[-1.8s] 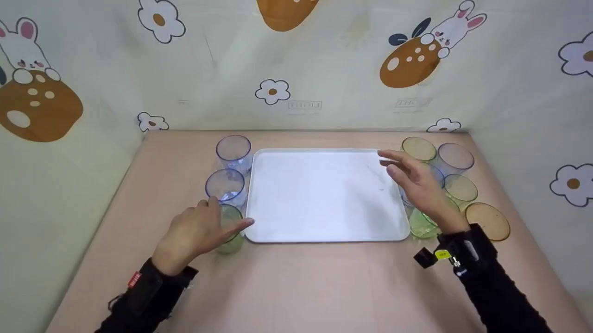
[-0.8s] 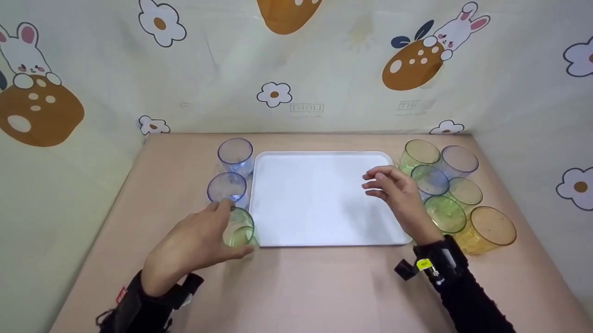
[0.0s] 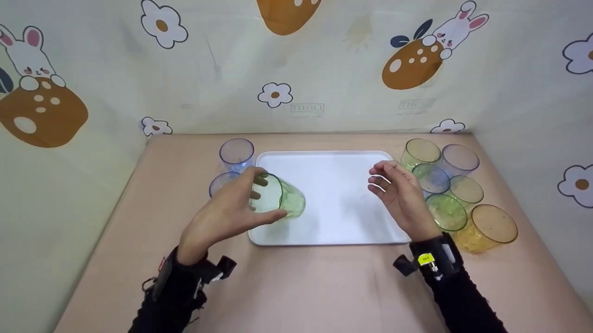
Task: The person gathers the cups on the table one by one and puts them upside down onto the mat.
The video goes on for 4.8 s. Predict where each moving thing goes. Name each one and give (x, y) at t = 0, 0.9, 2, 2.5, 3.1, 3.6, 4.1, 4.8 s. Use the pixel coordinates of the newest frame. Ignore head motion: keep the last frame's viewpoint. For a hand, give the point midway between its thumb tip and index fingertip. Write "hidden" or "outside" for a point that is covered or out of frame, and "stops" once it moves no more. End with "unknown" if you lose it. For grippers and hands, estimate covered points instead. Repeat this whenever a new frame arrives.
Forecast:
small green plastic cup: (277, 197) (324, 172) (340, 161) (337, 164) (336, 169) (349, 166) (360, 168) (369, 165)
left hand: (273, 197) (308, 171) (318, 161) (317, 164) (311, 173) (297, 183) (258, 183) (233, 184)
right hand: (376, 169) (378, 153) (358, 153) (350, 155) (349, 156) (357, 155) (362, 155) (373, 152)

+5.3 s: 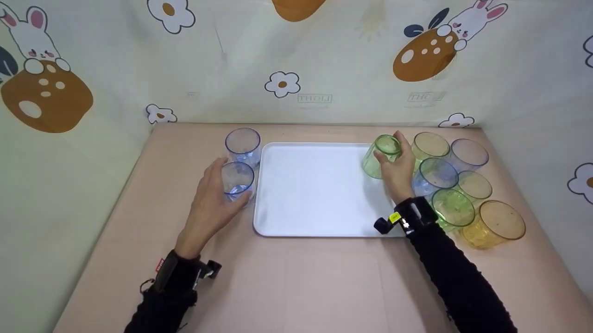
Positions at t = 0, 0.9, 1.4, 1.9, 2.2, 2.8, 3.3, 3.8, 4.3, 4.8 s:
blue plastic cup: (237, 184) (237, 184) (237, 184) (237, 184) (238, 183) (235, 177) (247, 168) (269, 165) (293, 166) (313, 168)
left hand: (233, 178) (231, 180) (231, 180) (230, 181) (231, 183) (229, 176) (240, 170) (254, 167) (275, 168) (296, 169)
right hand: (383, 144) (385, 146) (388, 146) (390, 144) (387, 146) (381, 157) (375, 162) (369, 161) (366, 162) (353, 167)

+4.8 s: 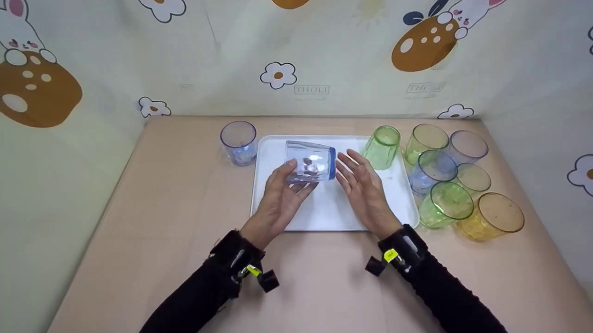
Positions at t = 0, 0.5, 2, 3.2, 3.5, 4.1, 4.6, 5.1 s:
blue plastic cup: (309, 162) (324, 163) (341, 163) (345, 154) stops
left hand: (292, 163) (306, 163) (296, 186) (229, 173) stops
right hand: (350, 160) (338, 161) (347, 156) (345, 142) stops

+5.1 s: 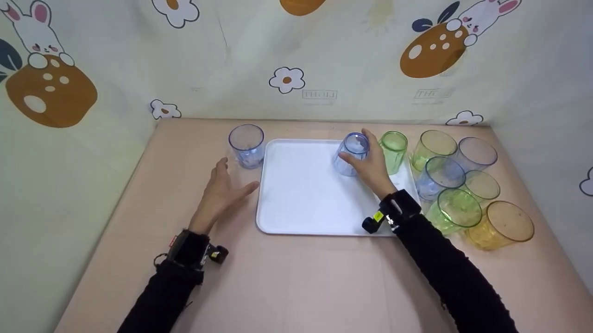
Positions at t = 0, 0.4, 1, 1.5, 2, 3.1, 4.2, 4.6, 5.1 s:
blue plastic cup: (247, 146) (247, 146) (247, 146) (247, 145) (247, 145) (245, 141) (291, 133) (310, 138) (331, 146)
left hand: (237, 173) (236, 172) (235, 159) (241, 152) (242, 149) (238, 144) (275, 137) (294, 140) (318, 147)
right hand: (348, 144) (349, 143) (358, 139) (351, 148) (342, 166) (348, 164) (342, 162) (338, 158) (332, 155)

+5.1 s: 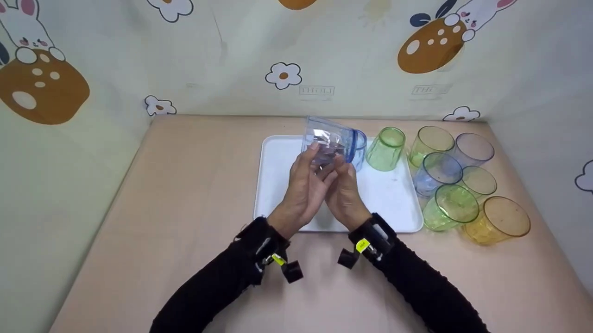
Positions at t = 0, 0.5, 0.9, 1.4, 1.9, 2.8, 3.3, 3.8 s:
blue plastic cup: (329, 142) (335, 144) (334, 144) (329, 145) (320, 147) (306, 155) (308, 152) (311, 150)
left hand: (316, 144) (320, 147) (319, 147) (315, 163) (291, 172) (249, 169) (246, 176) (247, 180)
right hand: (329, 151) (332, 149) (333, 148) (328, 149) (318, 151) (301, 153) (304, 149) (309, 147)

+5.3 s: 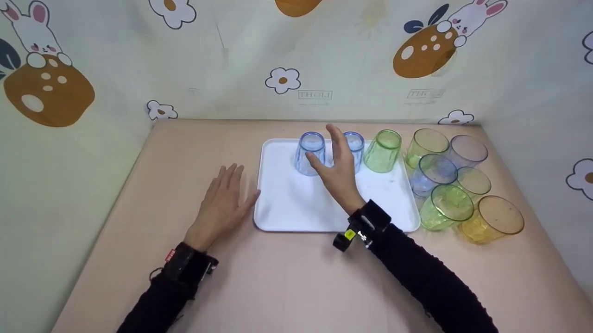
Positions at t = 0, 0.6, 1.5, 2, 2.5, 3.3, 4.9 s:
amber plastic cup: (491, 219) (491, 219) (491, 219) (491, 219) (491, 219) (492, 216) (497, 166)
right hand: (316, 141) (349, 143) (458, 161) (488, 190) (486, 208) (487, 210) (514, 161)

